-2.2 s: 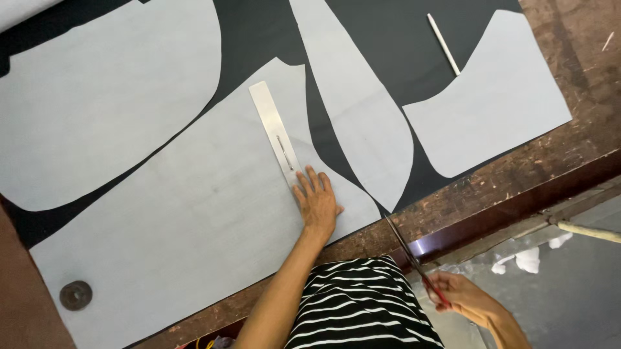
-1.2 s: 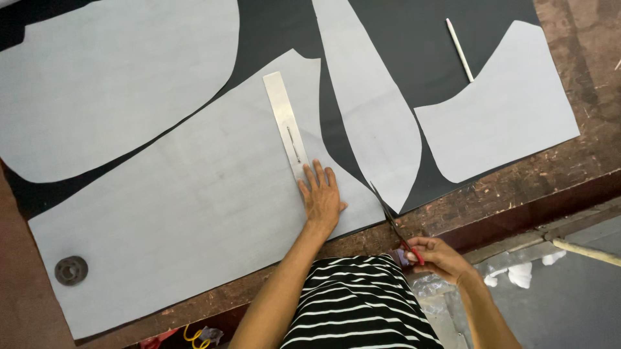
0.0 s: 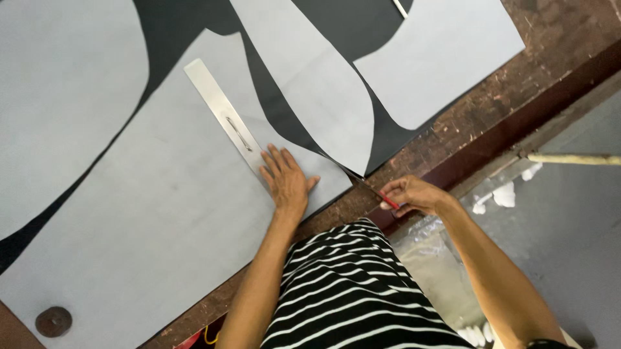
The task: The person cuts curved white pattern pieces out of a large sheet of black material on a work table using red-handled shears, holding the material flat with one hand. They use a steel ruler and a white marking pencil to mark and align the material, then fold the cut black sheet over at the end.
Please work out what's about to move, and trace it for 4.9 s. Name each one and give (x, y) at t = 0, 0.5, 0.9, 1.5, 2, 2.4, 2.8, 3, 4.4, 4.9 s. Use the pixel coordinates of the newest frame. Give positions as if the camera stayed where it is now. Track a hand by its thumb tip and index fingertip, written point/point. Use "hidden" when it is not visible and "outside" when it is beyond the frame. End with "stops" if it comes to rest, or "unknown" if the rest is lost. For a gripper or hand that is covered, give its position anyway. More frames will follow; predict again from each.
red-handled shears: (369, 187) (366, 185) (365, 180) (368, 178) (362, 169) (358, 168) (347, 164) (340, 162) (324, 162) (314, 162)
left hand: (318, 178)/(281, 149) (317, 178)/(279, 149) (317, 175)/(279, 146) (317, 172)/(280, 144) (318, 172)/(280, 142) (316, 173)/(279, 143) (315, 175)/(277, 145) (314, 176)/(276, 146) (310, 182)/(272, 147) (301, 177)/(268, 144)
right hand: (385, 199)/(380, 196) (382, 200)/(379, 196) (381, 198)/(380, 195) (386, 194)/(383, 191) (382, 186)/(382, 181) (379, 184)/(377, 178) (367, 182)/(367, 179) (362, 179)/(363, 175) (341, 182)/(343, 177) (331, 184)/(333, 178)

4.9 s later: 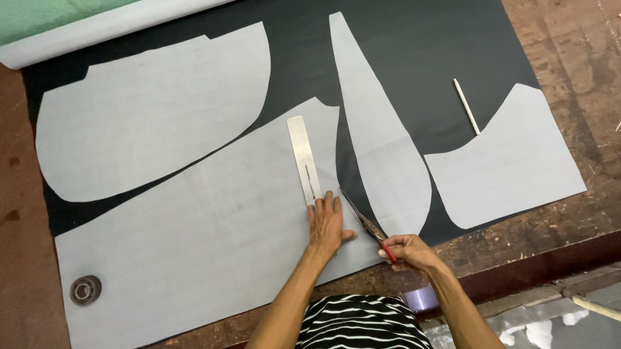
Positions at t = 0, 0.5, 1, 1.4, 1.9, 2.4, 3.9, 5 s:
red-handled shears: (370, 228) (361, 230) (355, 229) (353, 230) (347, 227) (342, 222) (334, 201) (332, 185)
left hand: (355, 237)/(336, 198) (350, 231)/(335, 198) (329, 201)/(333, 199) (328, 190)/(331, 179) (332, 186)/(333, 178) (331, 186)/(330, 165) (328, 185)/(327, 157) (323, 149)/(326, 122)
right hand: (380, 253)/(382, 248) (370, 254)/(371, 251) (361, 255)/(363, 252) (356, 255)/(358, 252) (347, 250)/(350, 248) (340, 247)/(342, 246) (330, 224)/(331, 225) (327, 207)/(327, 208)

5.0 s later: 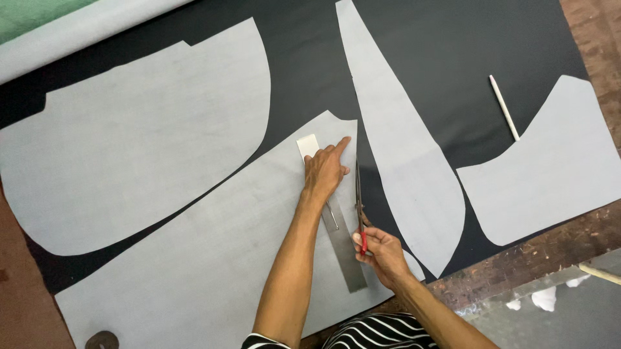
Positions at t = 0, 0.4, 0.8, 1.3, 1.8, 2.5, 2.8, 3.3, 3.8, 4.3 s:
red-handled shears: (360, 208) (357, 199) (357, 190) (357, 178) (358, 171) (358, 171) (362, 169) (375, 169) (394, 143) (401, 124)
left hand: (346, 168)/(347, 136) (347, 168)/(348, 133) (346, 168)/(348, 133) (347, 168)/(348, 130) (346, 166)/(347, 129) (347, 167)/(347, 128) (346, 167)/(347, 128) (345, 164)/(349, 129) (338, 157)/(351, 125) (340, 159)/(354, 126)
right hand: (357, 236)/(356, 234) (355, 226)/(353, 224) (352, 217)/(351, 216) (352, 204)/(352, 204) (355, 197)/(354, 197) (355, 197)/(355, 196) (364, 194)/(361, 197) (385, 188)/(379, 192) (415, 160)/(411, 159) (435, 128)/(428, 129)

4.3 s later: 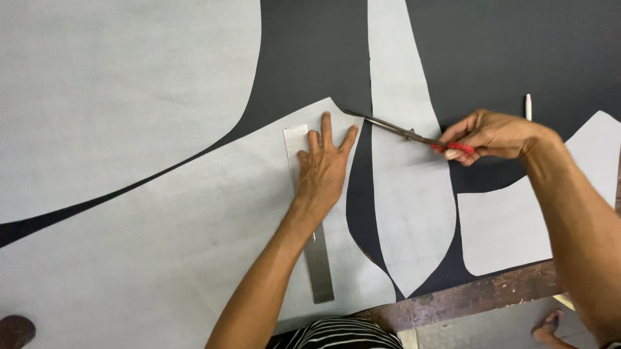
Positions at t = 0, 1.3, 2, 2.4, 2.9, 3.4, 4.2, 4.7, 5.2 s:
red-handled shears: (409, 135) (402, 131) (386, 145) (378, 149) (373, 150) (372, 149) (380, 118) (392, 92) (390, 76)
left hand: (330, 166)/(355, 129) (331, 162)/(340, 120) stops
right hand: (449, 152)/(439, 149) (440, 150)/(431, 146) (410, 174)/(407, 170) (401, 177)/(395, 174) (392, 176)/(387, 174) (390, 178)/(384, 174) (414, 139)/(408, 137) (433, 97)/(428, 94) (433, 70)/(431, 69)

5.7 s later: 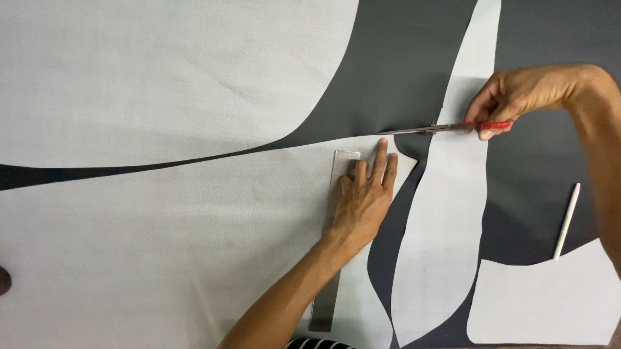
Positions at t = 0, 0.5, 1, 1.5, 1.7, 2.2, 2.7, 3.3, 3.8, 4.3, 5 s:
red-handled shears: (432, 129) (420, 128) (400, 129) (365, 132) (354, 133) (312, 138) (292, 139) (264, 140) (232, 146) (195, 155) (176, 155)
left hand: (371, 203)/(391, 159) (374, 202)/(393, 159) (370, 202)/(391, 157) (370, 204)/(391, 155) (373, 204)/(390, 154) (379, 195)/(387, 153) (363, 223)/(372, 192) (223, 220)/(201, 194) (220, 220)/(196, 195) (210, 219)/(182, 197) (209, 219)/(183, 193)
right hand: (481, 136)/(473, 129) (466, 137)/(461, 128) (442, 137)/(439, 127) (409, 139)/(405, 132) (394, 140)/(390, 133) (349, 149)/(350, 137) (327, 148)/(326, 138) (300, 153)/(302, 143) (268, 156)/(268, 146) (228, 164)/(234, 157) (202, 168)/(211, 157)

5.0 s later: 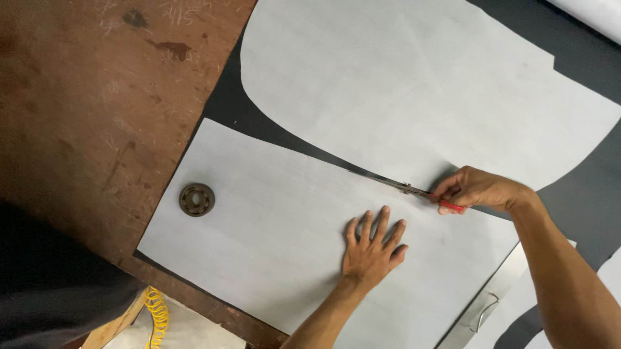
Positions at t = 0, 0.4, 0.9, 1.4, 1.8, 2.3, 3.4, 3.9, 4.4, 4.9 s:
red-handled shears: (406, 188) (391, 183) (372, 177) (357, 172) (346, 170) (319, 161) (304, 156) (309, 157) (305, 155) (282, 149)
left hand: (405, 249)/(403, 221) (403, 247)/(401, 221) (401, 247)/(399, 220) (367, 233)/(364, 209) (296, 199)/(292, 174) (294, 197)/(289, 172) (291, 196)/(287, 169) (295, 200)/(290, 172) stops
right hand: (438, 213)/(432, 203) (417, 205)/(415, 198) (397, 200)/(397, 192) (387, 195)/(380, 191) (375, 194)/(371, 188) (348, 183)/(346, 179) (323, 173)/(327, 167) (336, 178)/(338, 171) (331, 176)/(331, 170) (305, 169)/(309, 164)

